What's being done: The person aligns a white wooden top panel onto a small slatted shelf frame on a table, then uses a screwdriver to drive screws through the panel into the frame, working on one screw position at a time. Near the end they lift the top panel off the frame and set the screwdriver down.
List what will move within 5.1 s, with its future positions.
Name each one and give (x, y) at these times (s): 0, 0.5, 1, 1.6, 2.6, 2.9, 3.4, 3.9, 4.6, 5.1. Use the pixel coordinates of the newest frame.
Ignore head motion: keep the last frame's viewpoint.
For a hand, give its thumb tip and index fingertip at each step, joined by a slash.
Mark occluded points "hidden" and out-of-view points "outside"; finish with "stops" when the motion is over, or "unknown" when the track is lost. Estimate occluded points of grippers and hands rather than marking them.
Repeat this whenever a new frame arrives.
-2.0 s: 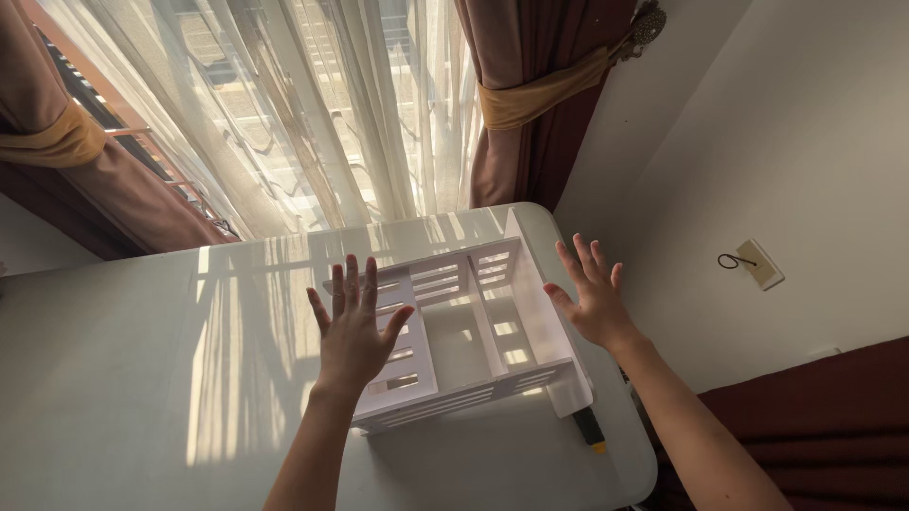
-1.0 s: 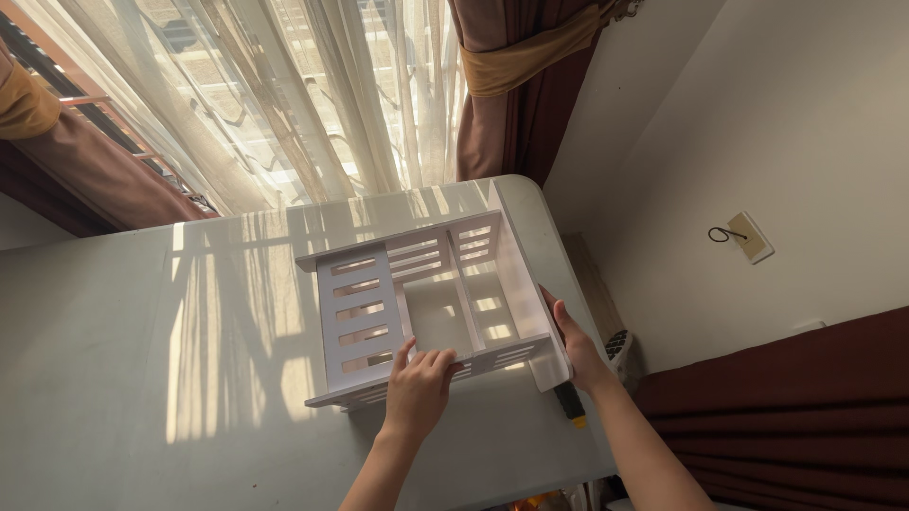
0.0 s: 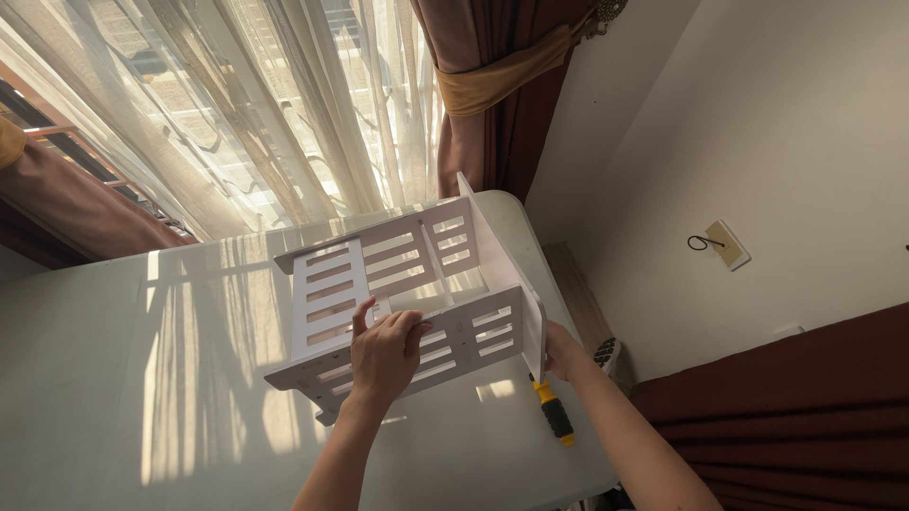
white slatted shelf with top panel: (415, 302) (425, 275) (438, 235) (452, 211) (413, 220) (410, 220) (406, 221) (397, 209) (401, 215) (398, 219)
left hand: (426, 320)/(421, 321) (426, 290)/(419, 292) (411, 288)/(410, 283) (397, 302)/(400, 296) (400, 328)/(346, 307) (442, 354)/(347, 333) (430, 342)/(337, 327) (341, 273)/(266, 257) (379, 317)/(314, 300) (373, 322)/(326, 295)
right hand: (530, 312)/(520, 326) (541, 300)/(536, 312) (568, 247)/(559, 249) (562, 226)/(553, 216) (519, 233)/(504, 228) (526, 238)/(502, 230) (514, 245)/(495, 233) (449, 289)/(431, 281) (526, 221)/(520, 219) (555, 172)/(554, 157)

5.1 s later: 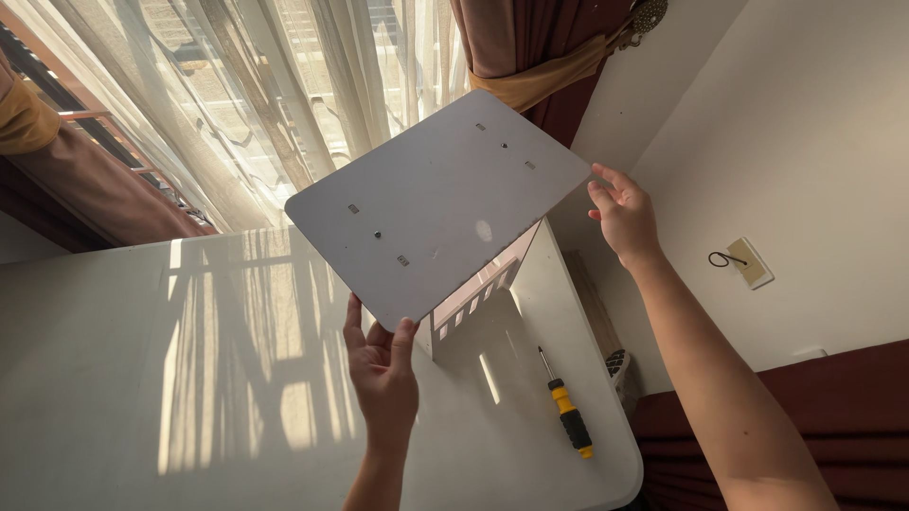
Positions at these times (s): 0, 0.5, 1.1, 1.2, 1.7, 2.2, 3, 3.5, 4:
white slatted shelf with top panel: (438, 220) (443, 212) (441, 210) (438, 211) (424, 218) (423, 219) (419, 216) (427, 214) (438, 206)
left hand: (405, 324)/(357, 293) (353, 285)/(331, 244) (316, 256)/(307, 229) (310, 252)/(303, 225) (283, 238)/(283, 217) (265, 256)/(264, 236) (441, 291)/(391, 276) (549, 309)/(450, 276) (471, 288)/(382, 259)
right hand: (595, 182)/(594, 166) (592, 194)/(589, 181) (587, 229)/(585, 221) (583, 234)/(580, 225) (561, 264)/(559, 256) (577, 271)/(563, 268) (569, 164)/(565, 153) (553, 166)/(556, 149) (568, 213)/(575, 217)

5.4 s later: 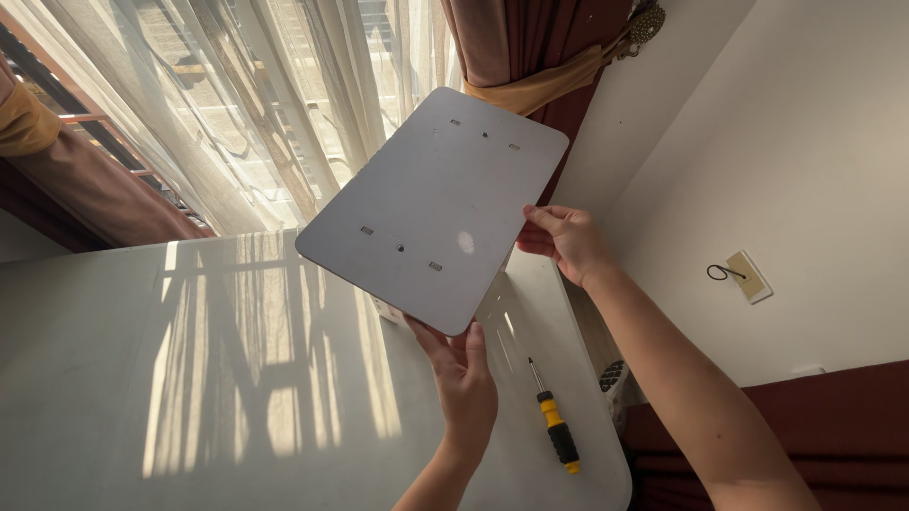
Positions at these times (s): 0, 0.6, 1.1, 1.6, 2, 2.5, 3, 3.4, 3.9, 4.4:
white slatted shelf with top panel: (435, 213) (437, 215) (434, 221) (439, 232) stops
yellow and black screwdriver: (554, 422) (554, 422) (554, 422) (554, 422) (550, 418) (555, 403) (579, 354) (578, 291) (487, 260) (420, 240)
left hand: (472, 327)/(402, 301) (370, 304)/(344, 278) (307, 289)/(287, 267) (354, 368)/(348, 349) (385, 391)/(383, 373) (427, 391)/(423, 372) (451, 356)/(444, 336) (403, 345)/(399, 324) (312, 313)/(301, 288) (320, 274)/(325, 252)
right hand: (531, 204)/(521, 216) (514, 221)/(508, 228) (488, 250)/(480, 254) (557, 329)/(555, 329) (543, 401)/(555, 390) (549, 421)/(558, 402) (583, 367)/(567, 350) (597, 333)/(570, 279) (527, 272)/(507, 236) (463, 221)/(449, 204)

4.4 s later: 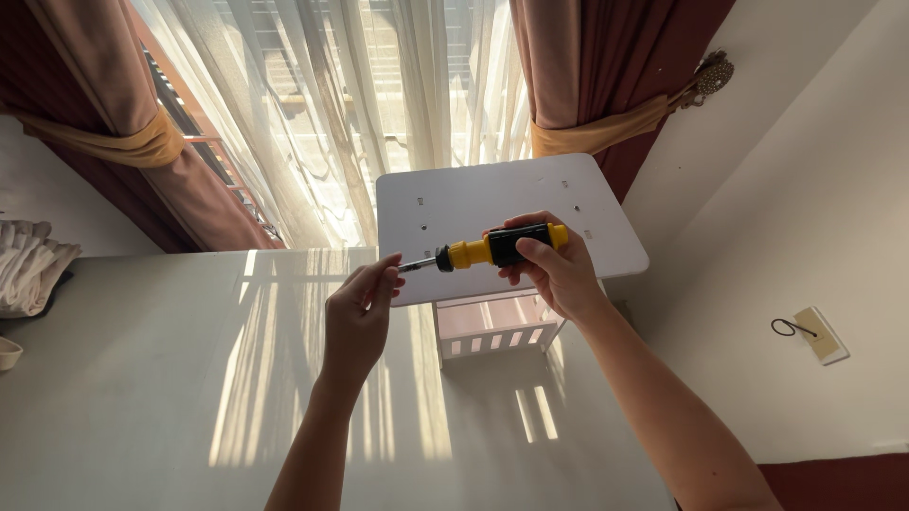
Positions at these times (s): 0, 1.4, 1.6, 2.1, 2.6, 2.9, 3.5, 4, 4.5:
yellow and black screwdriver: (487, 250) (455, 142) (438, 144) (424, 149) (417, 148) (410, 149) (402, 149) (403, 138) (410, 146)
left hand: (394, 274)/(398, 256) (404, 232)/(412, 222) (405, 232)/(413, 221) (419, 205)/(426, 186) (423, 201)/(426, 180) (426, 203)/(416, 191) (428, 200)/(417, 181) (424, 199)/(421, 179) (437, 200)/(423, 178)
right hand: (525, 237)/(512, 221) (452, 165)/(457, 146) (434, 175)/(442, 152) (407, 155)/(426, 140) (419, 167)/(419, 111) (416, 173)/(410, 134) (406, 169)/(415, 131) (416, 156)/(413, 124) (412, 180)/(423, 137)

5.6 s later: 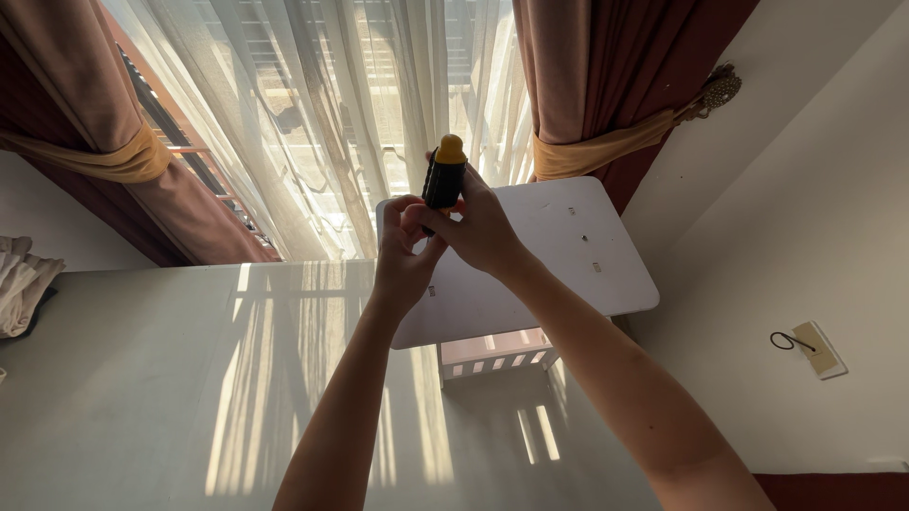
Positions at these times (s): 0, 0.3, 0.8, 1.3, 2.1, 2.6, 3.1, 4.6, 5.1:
yellow and black screwdriver: (440, 189) (442, 178) (424, 183) (425, 174) (425, 169) (418, 175) (434, 173) (424, 173) (416, 175)
left hand: (450, 231)/(424, 202) (438, 226)/(423, 207) (445, 226)/(426, 213) (432, 224)/(429, 198) (424, 217)/(421, 185) (447, 221)/(419, 196) (435, 223)/(430, 191) stops
right hand: (414, 213)/(431, 154) (423, 206)/(447, 163) (408, 213)/(421, 173) (431, 195)/(432, 154) (432, 191)/(428, 151) (409, 202)/(423, 156) (426, 187)/(431, 146) (430, 189)/(429, 127) (414, 190)/(424, 129)

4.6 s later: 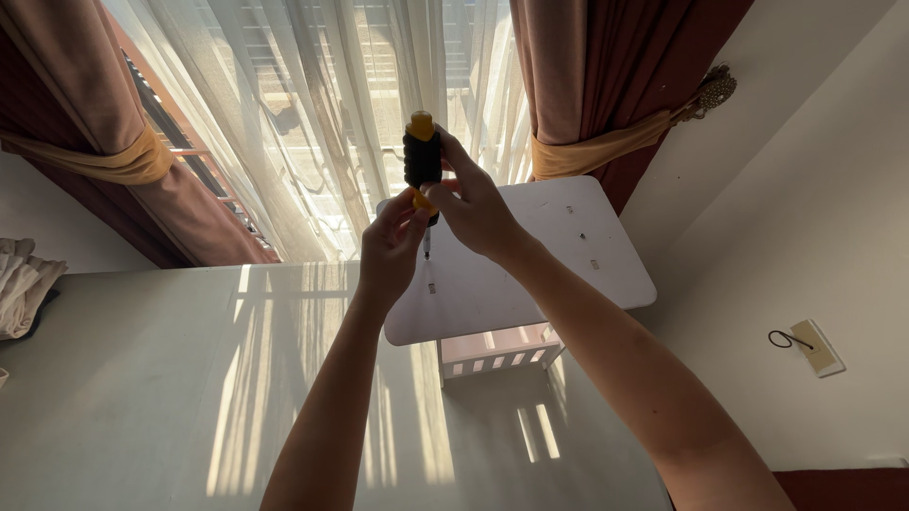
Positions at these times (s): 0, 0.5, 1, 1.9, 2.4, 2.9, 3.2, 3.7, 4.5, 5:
left hand: (424, 214)/(423, 187) (429, 216)/(424, 192) (436, 217)/(429, 203) (435, 218)/(433, 195) (439, 220)/(434, 201) (424, 212)/(420, 182) (439, 222)/(433, 199) (422, 213)/(424, 183) (436, 215)/(422, 184) (443, 216)/(432, 192)
right hand: (429, 187)/(427, 126) (413, 188)/(422, 128) (401, 201)/(412, 150) (406, 191)/(429, 137) (407, 194)/(432, 127) (424, 176)/(441, 111) (402, 202)/(428, 124) (422, 187)/(443, 106) (412, 190)/(440, 109) (408, 192)/(433, 134)

